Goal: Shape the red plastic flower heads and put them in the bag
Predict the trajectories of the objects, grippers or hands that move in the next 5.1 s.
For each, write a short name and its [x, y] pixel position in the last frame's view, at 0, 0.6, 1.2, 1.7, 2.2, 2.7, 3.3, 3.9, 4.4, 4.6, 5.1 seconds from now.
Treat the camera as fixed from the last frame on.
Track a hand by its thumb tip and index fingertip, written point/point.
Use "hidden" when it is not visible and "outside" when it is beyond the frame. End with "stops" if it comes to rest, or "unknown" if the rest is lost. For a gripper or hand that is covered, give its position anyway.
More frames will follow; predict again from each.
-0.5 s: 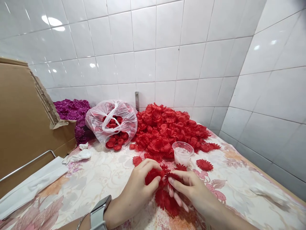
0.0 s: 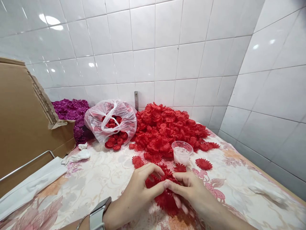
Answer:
stack of red flower heads: [167, 179] [168, 183] [175, 173] [165, 175] [166, 176] [167, 190] [170, 181] [171, 181] [163, 183] [166, 193] [163, 179]
red plastic flower head: hidden hidden [154, 166] [155, 173] hidden hidden hidden hidden hidden hidden hidden
left hand: [168, 182]/[166, 181] [169, 184]/[169, 190] [155, 168]/[152, 170] [148, 177]/[162, 171] [163, 174]/[165, 176] [175, 197]/[170, 201] [165, 173]/[167, 196] [160, 172]/[162, 179] [173, 193]/[172, 171] [175, 189]/[180, 196] [169, 177]/[169, 191]
right hand: [161, 179]/[173, 194] [163, 176]/[177, 194] [172, 165]/[171, 179] [167, 171]/[163, 172] [162, 177]/[170, 190] [161, 184]/[180, 201] [171, 170]/[168, 195] [170, 169]/[162, 176] [170, 181]/[159, 162] [169, 183]/[159, 162] [171, 176]/[162, 165]

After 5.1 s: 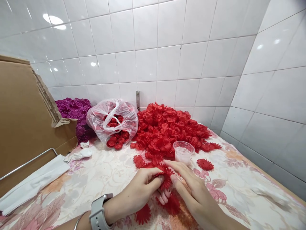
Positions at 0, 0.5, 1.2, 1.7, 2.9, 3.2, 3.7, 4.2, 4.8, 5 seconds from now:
stack of red flower heads: [165, 178] [161, 178] [161, 179] [163, 181] [164, 187] [162, 190] [165, 195] [165, 188] [162, 175] [163, 173]
left hand: [170, 177]/[170, 190] [167, 173]/[160, 191] [165, 171]/[155, 187] [166, 173]/[158, 191] [169, 179]/[161, 196] [168, 175]/[154, 193] [171, 187]/[166, 208] [174, 181]/[171, 201] [164, 178]/[168, 185] [168, 177]/[169, 186]
right hand: [173, 175]/[163, 165] [172, 179]/[162, 179] [170, 175]/[165, 181] [168, 176]/[167, 184] [171, 184]/[171, 186] [167, 189]/[167, 192] [168, 192]/[167, 201] [173, 175]/[180, 183] [174, 174]/[172, 172] [171, 175]/[172, 181]

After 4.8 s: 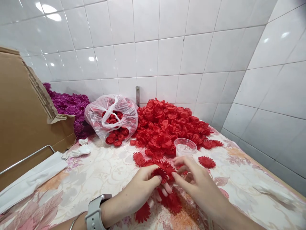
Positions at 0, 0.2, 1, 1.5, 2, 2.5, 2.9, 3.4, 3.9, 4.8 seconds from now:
stack of red flower heads: [163, 174] [163, 172] [163, 186] [166, 182] [166, 195] [169, 192] [170, 195] [171, 195] [167, 189] [167, 183]
left hand: [165, 176]/[169, 184] [169, 176]/[170, 185] [171, 179]/[156, 205] [169, 177]/[163, 201] [171, 178]/[156, 209] [178, 187]/[168, 216] [179, 185]/[170, 223] [180, 188]/[171, 226] [175, 177]/[182, 202] [176, 179]/[171, 195]
right hand: [174, 172]/[173, 170] [172, 173]/[173, 180] [165, 182]/[165, 185] [168, 178]/[168, 179] [164, 190]/[167, 192] [167, 192]/[172, 196] [169, 195]/[172, 197] [169, 190]/[179, 202] [173, 165]/[179, 172] [169, 178]/[172, 187]

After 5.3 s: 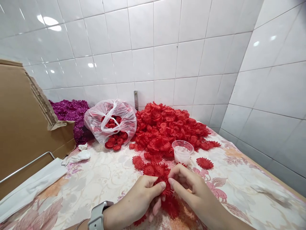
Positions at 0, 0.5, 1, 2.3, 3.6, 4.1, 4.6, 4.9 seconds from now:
stack of red flower heads: [165, 185] [166, 194] [169, 196] [174, 199] [168, 178] [170, 180] [170, 177] [172, 186]
left hand: [169, 181]/[163, 200] [172, 185]/[159, 209] [178, 191]/[177, 221] [178, 191]/outside [162, 184]/[169, 186] [165, 182]/[173, 186] [167, 180]/[168, 180] [174, 193]/[176, 192]
right hand: [169, 178]/[171, 186] [163, 200]/[170, 195] [167, 196]/[174, 196] [174, 185]/[179, 191] [172, 181]/[168, 185] [171, 178]/[162, 178] [166, 176]/[171, 187] [164, 184]/[179, 192]

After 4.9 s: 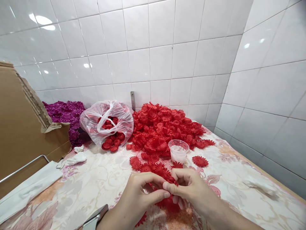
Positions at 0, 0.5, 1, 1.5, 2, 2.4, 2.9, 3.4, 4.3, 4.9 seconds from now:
stack of red flower heads: [168, 185] [167, 181] [175, 165] [168, 173] [162, 176] [161, 175] [171, 186] [172, 193] [165, 188] [167, 173]
red plastic flower head: hidden hidden [153, 164] [145, 170] hidden hidden hidden hidden hidden hidden
left hand: [170, 192]/[172, 191] [167, 180]/[163, 185] [158, 172]/[153, 169] [147, 171]/[152, 168] [152, 174]/[155, 176] [153, 174]/[156, 178] [169, 186]/[169, 190] [172, 197]/[168, 197] [166, 185]/[163, 192] [146, 165]/[145, 160]
right hand: [160, 184]/[175, 190] [162, 181]/[167, 189] [172, 164]/[173, 176] [163, 173]/[163, 176] [162, 177]/[159, 180] [162, 176]/[160, 182] [162, 188]/[180, 191] [164, 198]/[180, 195] [169, 180]/[172, 189] [163, 175]/[166, 182]

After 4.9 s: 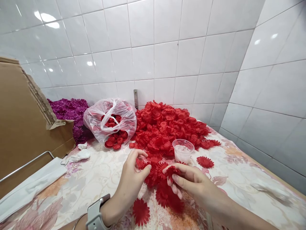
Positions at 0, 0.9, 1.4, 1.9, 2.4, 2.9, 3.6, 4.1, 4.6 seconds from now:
stack of red flower heads: [172, 173] [172, 183] [164, 181] [169, 181] [168, 176] [168, 180] [171, 181] [172, 188] [173, 193]
left hand: [149, 164]/[148, 159] [170, 184]/[170, 188] [167, 181]/[164, 184] [169, 178]/[164, 183] [161, 176]/[160, 170] [166, 181]/[166, 185] [171, 186]/[168, 186] [175, 193]/[174, 192] [173, 191]/[172, 196]
right hand: [168, 175]/[170, 182] [173, 186]/[179, 189] [165, 183]/[169, 193] [171, 172]/[177, 184] [169, 172]/[169, 174] [165, 182]/[166, 183] [169, 184]/[174, 190] [169, 192]/[178, 194] [170, 201]/[172, 198]

